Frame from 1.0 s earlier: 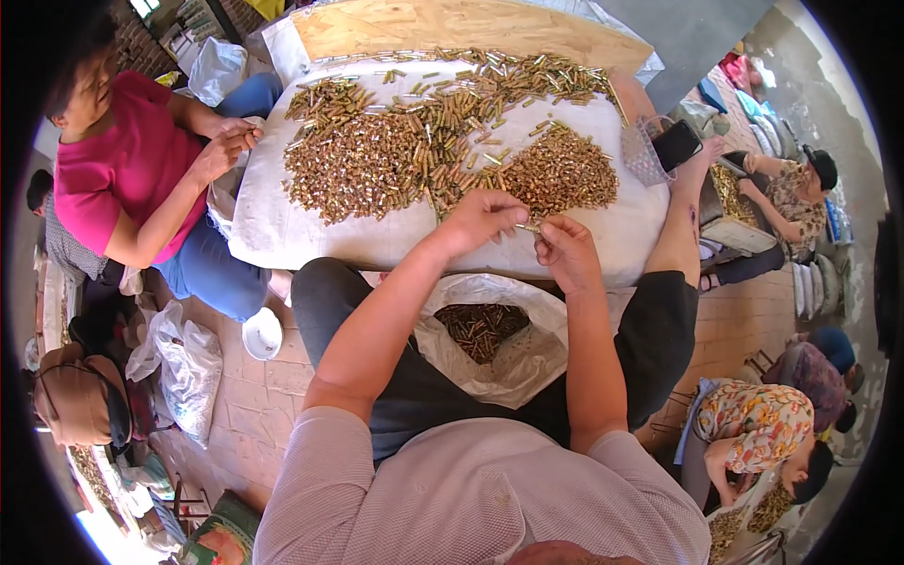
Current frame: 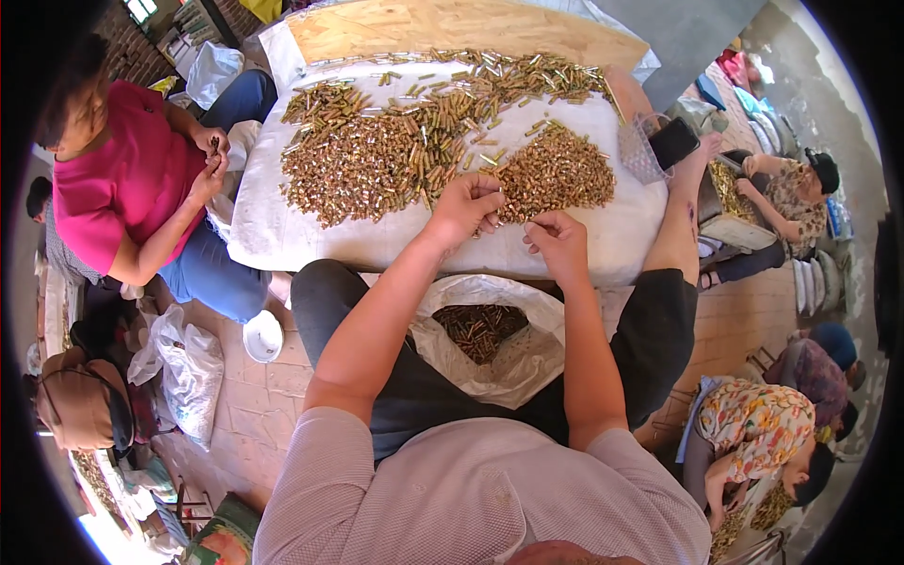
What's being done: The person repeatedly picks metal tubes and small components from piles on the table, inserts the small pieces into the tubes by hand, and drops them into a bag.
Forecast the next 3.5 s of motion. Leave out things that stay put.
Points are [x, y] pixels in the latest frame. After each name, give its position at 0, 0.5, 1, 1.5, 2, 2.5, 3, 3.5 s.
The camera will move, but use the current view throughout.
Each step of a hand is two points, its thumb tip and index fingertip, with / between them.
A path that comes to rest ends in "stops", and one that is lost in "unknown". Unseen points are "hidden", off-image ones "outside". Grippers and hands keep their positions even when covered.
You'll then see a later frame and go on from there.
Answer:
brass-colored metal tube: [492, 219] [516, 215] [522, 220] [527, 221] [532, 218] [538, 214] hidden hidden
left hand: [501, 201]/[501, 193] [511, 203]/[510, 197] [515, 207]/[512, 203] [518, 209]/[515, 207] [521, 209]/[521, 206] [527, 206]/[526, 203] [482, 203]/[487, 193] [476, 218]/[479, 214]
right hand: [531, 226]/[530, 223] [537, 219]/[533, 219] [538, 219]/[533, 220] [540, 221]/[535, 222] [548, 214]/[542, 218] [548, 211]/[545, 216] [519, 256]/[519, 258] [521, 227]/[523, 220]

